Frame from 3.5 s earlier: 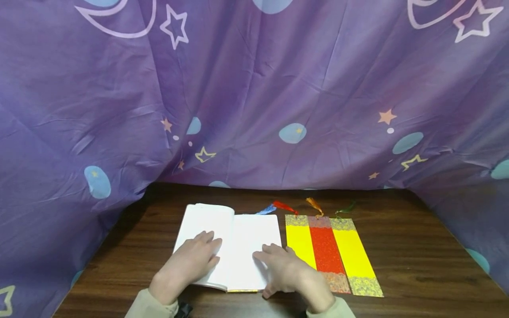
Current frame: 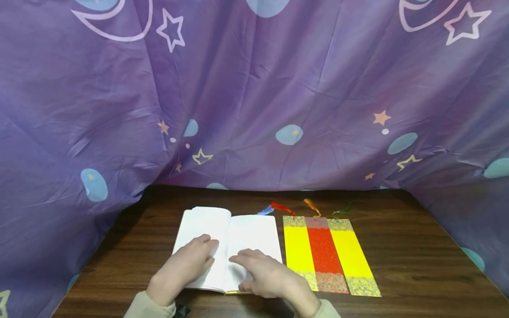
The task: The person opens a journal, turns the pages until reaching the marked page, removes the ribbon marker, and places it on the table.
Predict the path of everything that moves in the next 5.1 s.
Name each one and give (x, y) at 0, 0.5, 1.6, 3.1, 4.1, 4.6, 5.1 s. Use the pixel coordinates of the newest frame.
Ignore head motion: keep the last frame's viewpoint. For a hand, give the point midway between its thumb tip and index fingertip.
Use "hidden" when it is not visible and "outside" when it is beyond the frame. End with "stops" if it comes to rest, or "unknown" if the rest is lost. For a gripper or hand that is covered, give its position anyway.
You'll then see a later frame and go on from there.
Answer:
left hand: (224, 249) (224, 251) (226, 248) (214, 226) (234, 257) (229, 254) (229, 253)
right hand: (242, 272) (262, 270) (262, 242) (223, 244) (213, 296) (237, 246) (254, 224)

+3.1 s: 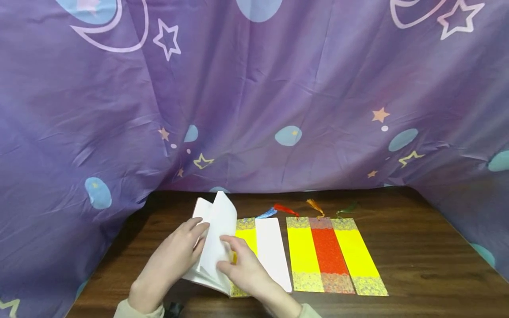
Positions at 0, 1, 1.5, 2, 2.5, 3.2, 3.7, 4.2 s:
yellow bookmark with blue tassel: (247, 251) (247, 251) (247, 251) (247, 251) (234, 250) (241, 244) (270, 234) (308, 228)
left hand: (217, 229) (238, 260) (233, 257) stops
right hand: (227, 247) (217, 300) (240, 248) (257, 226) (261, 231) (261, 231) (284, 219) (318, 212)

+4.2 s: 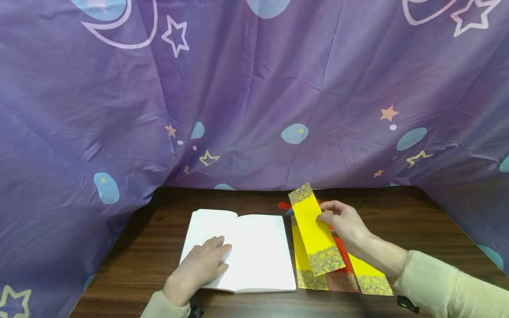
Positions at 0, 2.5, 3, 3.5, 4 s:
yellow bookmark with blue tassel: (314, 229) hidden (389, 253) stops
left hand: (236, 254) (237, 253) (244, 249) (257, 257) (273, 271)

